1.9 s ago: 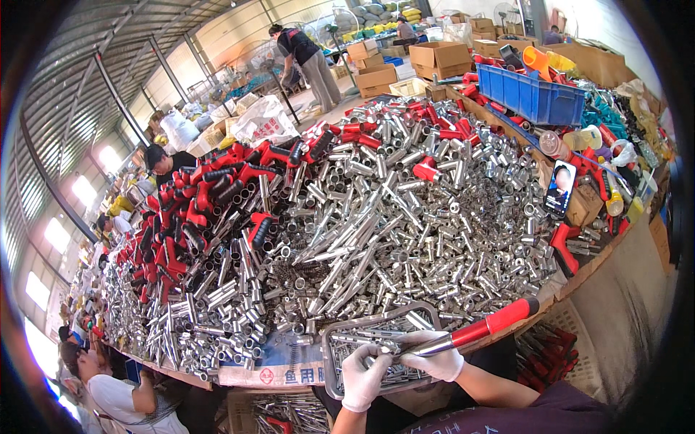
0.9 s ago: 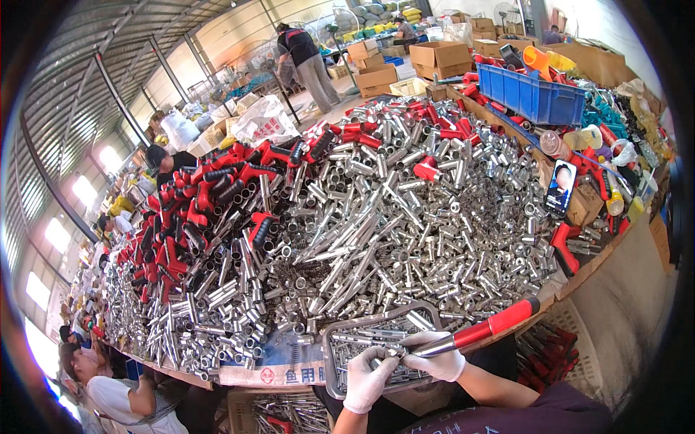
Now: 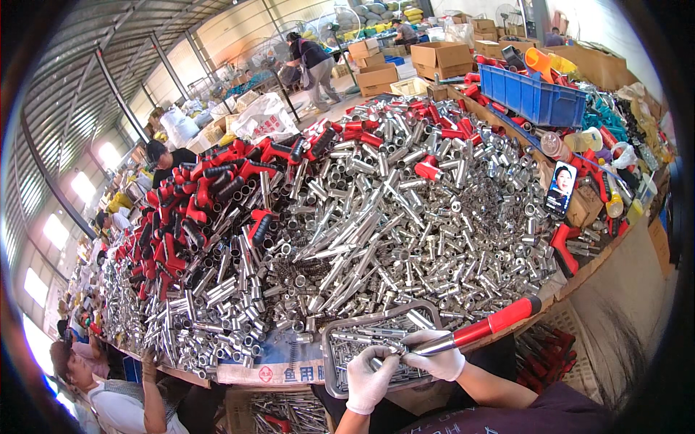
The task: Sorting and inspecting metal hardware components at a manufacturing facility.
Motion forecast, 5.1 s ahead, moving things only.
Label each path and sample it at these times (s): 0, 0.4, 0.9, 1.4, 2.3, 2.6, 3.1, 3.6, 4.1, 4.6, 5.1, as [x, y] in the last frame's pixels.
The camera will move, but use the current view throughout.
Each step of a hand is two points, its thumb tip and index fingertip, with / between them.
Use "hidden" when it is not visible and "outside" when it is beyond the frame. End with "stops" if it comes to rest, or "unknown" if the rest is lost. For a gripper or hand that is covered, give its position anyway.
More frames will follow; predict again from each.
red-handled tool with metal barrel: [472, 333] [472, 333] [474, 329] [473, 319] [462, 318] [466, 312] [461, 316] [456, 322] [475, 313] [470, 316] [478, 335]
small metal valve stem: [396, 349] [397, 348] [398, 350] [397, 342] [398, 365] [401, 358] [393, 358] [382, 360] [390, 357] [399, 353] hidden
short metal sleeve cap: [376, 363] [375, 363] [388, 374] [376, 370] [370, 364] [375, 366] [371, 366] [362, 369] [363, 362] [363, 354] [367, 373]
left hand: [394, 356]/[391, 355] [393, 356]/[391, 354] [400, 360]/[396, 358] [392, 357]/[390, 355] [386, 351]/[390, 354] [394, 372]/[394, 361] [396, 364]/[391, 354] [376, 364]/[375, 365] [404, 408]/[409, 396] [355, 350]/[359, 334] [364, 357]/[369, 353]
right hand: [404, 358]/[403, 344] [404, 358]/[402, 344] [404, 360]/[404, 347] [404, 357]/[406, 343] [410, 372]/[403, 360] [414, 365]/[407, 352] [407, 365]/[403, 351] [397, 369]/[395, 355] [413, 354]/[411, 341] [410, 363]/[408, 350] [414, 357]/[405, 345]

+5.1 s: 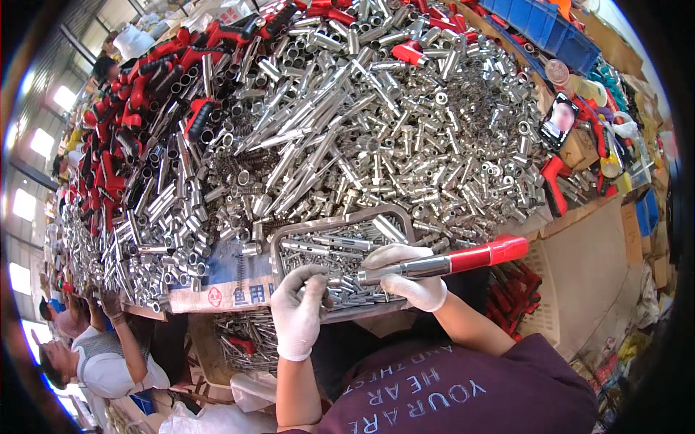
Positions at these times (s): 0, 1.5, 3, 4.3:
red-handled tool with metal barrel: [462, 260] [458, 252] [452, 240] [476, 272]
short metal sleeve cap: [325, 297] [354, 284] [360, 290] hidden
left hand: [321, 276]/[326, 271] [359, 287]/[357, 282] [374, 299]/[370, 284] [418, 317]/[414, 298]
right hand: [383, 280]/[371, 264] [381, 281]/[371, 269] [374, 284]/[373, 280] [405, 326]/[404, 310]

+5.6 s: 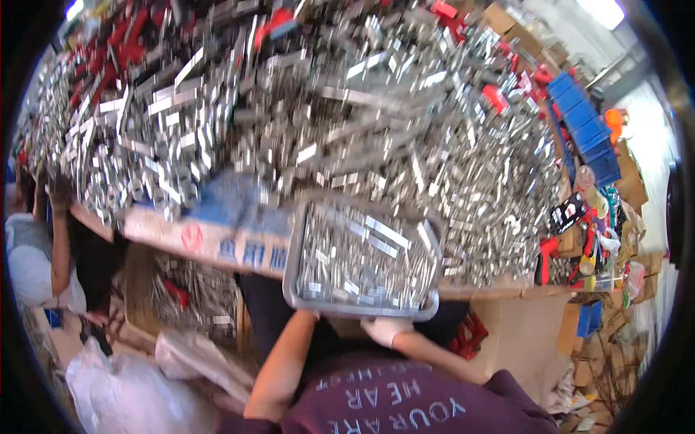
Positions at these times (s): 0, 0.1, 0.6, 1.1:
left hand: [345, 286]/[336, 272] [336, 276]/[329, 261] [346, 261]/[338, 243] [342, 289]/[341, 272]
right hand: [371, 317]/[379, 300] [360, 323]/[369, 307] [343, 304]/[345, 291] [333, 285]/[336, 274]

